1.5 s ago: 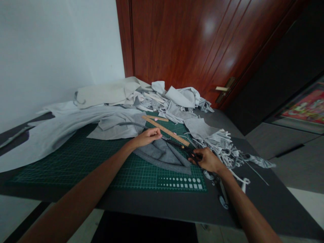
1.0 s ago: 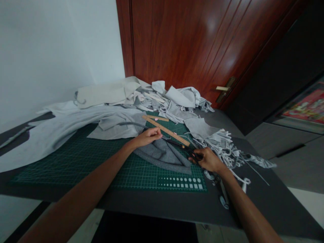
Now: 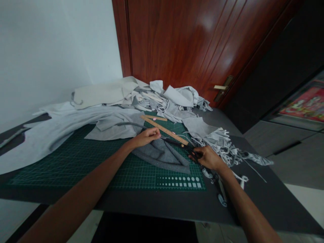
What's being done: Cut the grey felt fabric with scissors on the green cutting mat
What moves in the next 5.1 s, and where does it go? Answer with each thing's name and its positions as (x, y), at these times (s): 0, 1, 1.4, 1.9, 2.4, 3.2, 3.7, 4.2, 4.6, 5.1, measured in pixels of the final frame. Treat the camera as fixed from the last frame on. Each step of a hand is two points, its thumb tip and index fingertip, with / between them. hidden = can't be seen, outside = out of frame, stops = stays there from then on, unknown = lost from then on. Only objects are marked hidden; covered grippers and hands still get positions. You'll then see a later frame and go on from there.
left hand: (162, 136)/(157, 138) (181, 177)/(195, 192) (178, 175)/(194, 187) (159, 137)/(164, 134) (161, 135)/(159, 138) stops

